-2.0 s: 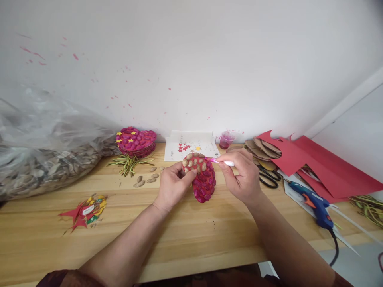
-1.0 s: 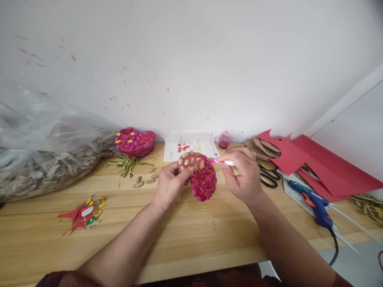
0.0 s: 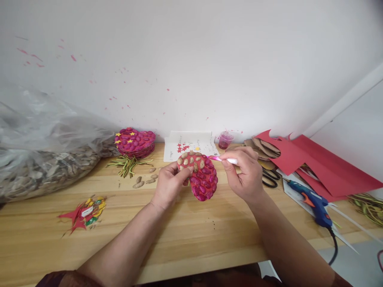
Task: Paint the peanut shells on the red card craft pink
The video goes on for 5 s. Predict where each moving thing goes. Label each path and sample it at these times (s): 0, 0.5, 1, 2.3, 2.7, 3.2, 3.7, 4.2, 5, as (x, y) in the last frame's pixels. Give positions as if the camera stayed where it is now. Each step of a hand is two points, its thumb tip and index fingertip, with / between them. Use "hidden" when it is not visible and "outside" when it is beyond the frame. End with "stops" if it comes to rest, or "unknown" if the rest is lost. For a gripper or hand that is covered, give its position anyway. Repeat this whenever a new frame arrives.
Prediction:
white-handled paintbrush: (223, 159) (223, 160) (224, 159) (220, 161) (219, 163) (223, 160) (219, 162) (221, 161) (233, 149)
right hand: (224, 160)/(221, 160) (224, 160)/(221, 161) (225, 159)/(221, 160) (221, 161)/(218, 162) (220, 163)/(217, 165) (221, 160)/(220, 159) (218, 163)/(216, 163) (221, 162)/(218, 162) (239, 147)/(236, 147)

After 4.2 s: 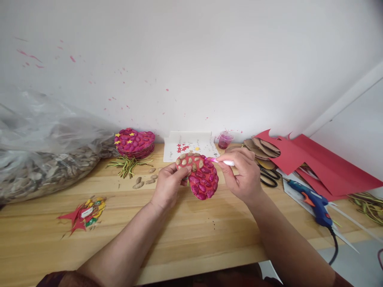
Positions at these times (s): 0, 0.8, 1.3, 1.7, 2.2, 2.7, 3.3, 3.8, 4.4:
red card craft with peanut shells: (200, 175) (199, 171) (201, 169) (200, 169) (201, 168) (204, 169) stops
white-handled paintbrush: (221, 161) (233, 149) (229, 131) (229, 132) (236, 129) (232, 157) stops
left hand: (194, 166)/(189, 171) (197, 167)/(191, 174) (197, 166)/(192, 171) (197, 166)/(193, 170) (197, 167)/(192, 170) (201, 171)/(197, 174) (201, 172)/(197, 175) (202, 172)/(197, 176) (201, 172)/(196, 179)
right hand: (221, 162)/(218, 162) (239, 147)/(236, 147) (229, 128)/(230, 133) (228, 128)/(229, 132) (238, 126)/(237, 129) (236, 159)/(233, 154) (238, 159)/(234, 156) (236, 160)/(233, 156) (234, 162)/(231, 158)

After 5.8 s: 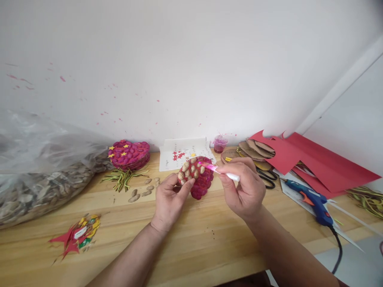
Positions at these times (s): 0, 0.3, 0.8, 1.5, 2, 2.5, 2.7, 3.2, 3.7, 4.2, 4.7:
white-handled paintbrush: (219, 171) (222, 168) (221, 168) (224, 166) (225, 164) stops
left hand: (193, 181)/(191, 186) (194, 182)/(192, 186) (193, 182)/(191, 189) (193, 181)/(190, 187) (192, 180)/(190, 187) (193, 180)/(191, 186) (193, 180)/(190, 186) (192, 179)/(191, 182) (192, 179)/(191, 179) stops
right hand: (221, 173)/(218, 171) (223, 171)/(219, 168) (223, 171)/(220, 168) (228, 169)/(225, 165) stops

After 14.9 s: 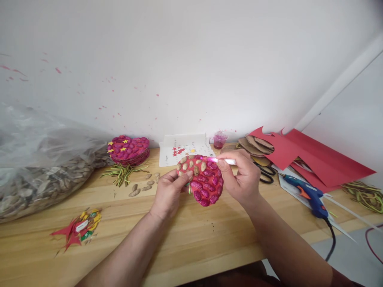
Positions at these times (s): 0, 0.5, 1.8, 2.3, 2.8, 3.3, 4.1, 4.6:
white-handled paintbrush: (220, 160) (219, 161) (233, 141) (222, 134) (222, 131) (233, 129) (222, 161) (222, 159)
right hand: (220, 161)/(217, 161) (219, 161)/(216, 161) (237, 137)/(234, 138) (221, 131)/(222, 135) (222, 128)/(222, 132) (238, 123)/(234, 127) (227, 164)/(223, 160) (227, 163)/(223, 159)

